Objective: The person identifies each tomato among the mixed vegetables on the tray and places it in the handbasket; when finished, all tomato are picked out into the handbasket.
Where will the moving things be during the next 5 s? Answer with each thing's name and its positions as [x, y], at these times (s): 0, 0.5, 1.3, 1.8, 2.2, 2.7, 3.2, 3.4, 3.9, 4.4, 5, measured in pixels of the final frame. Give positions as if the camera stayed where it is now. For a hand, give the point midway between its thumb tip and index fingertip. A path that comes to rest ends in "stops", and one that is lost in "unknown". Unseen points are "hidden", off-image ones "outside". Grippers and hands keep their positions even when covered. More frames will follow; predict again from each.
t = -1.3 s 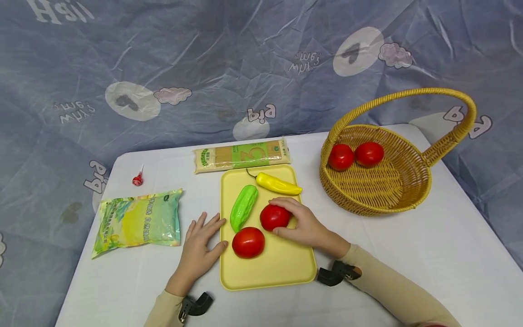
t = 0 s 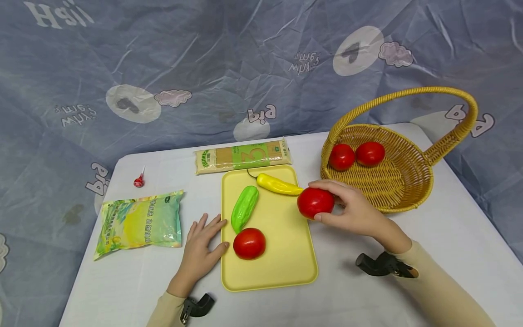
red tomato: [315, 203] [344, 191] [361, 182] [359, 181] [359, 181] [356, 184] [353, 184] [353, 184] [359, 187] [354, 184] [353, 185]
right hand: [319, 202] [347, 190] [365, 178] [365, 175] [361, 177] stops

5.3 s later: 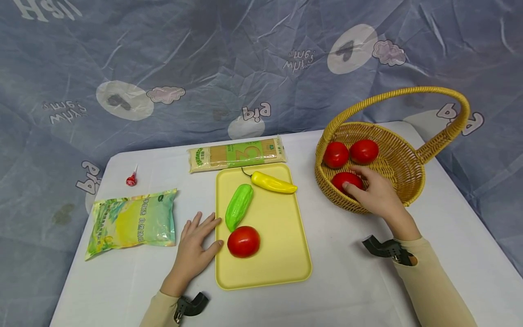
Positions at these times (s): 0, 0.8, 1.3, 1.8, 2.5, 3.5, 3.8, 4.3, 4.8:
right hand: [354, 175] [355, 173] [351, 175] [317, 190] [268, 219] [245, 247] [245, 246] [245, 246] [247, 242]

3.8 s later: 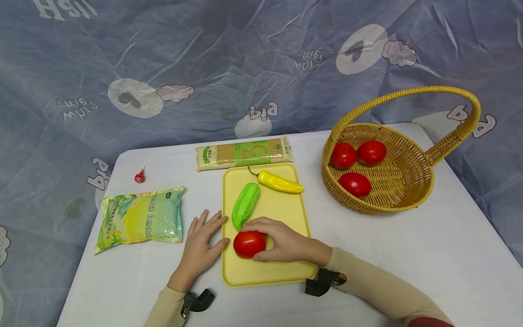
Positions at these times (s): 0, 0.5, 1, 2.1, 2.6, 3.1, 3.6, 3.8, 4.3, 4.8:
red tomato: [250, 243] [250, 243] [251, 240] [255, 230] [256, 230] [263, 225] [289, 208] [305, 199] [343, 185] [384, 166]
right hand: [252, 245] [252, 245] [253, 241] [256, 231] [256, 232] [264, 226] [293, 209] [309, 200] [348, 183] [391, 163]

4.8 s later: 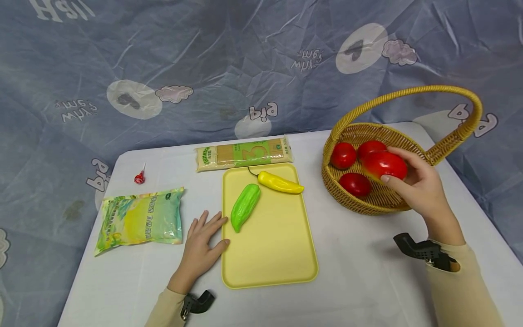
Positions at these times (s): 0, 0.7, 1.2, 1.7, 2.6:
red tomato: [385, 166] [387, 166] [385, 171] [383, 173] [380, 177]

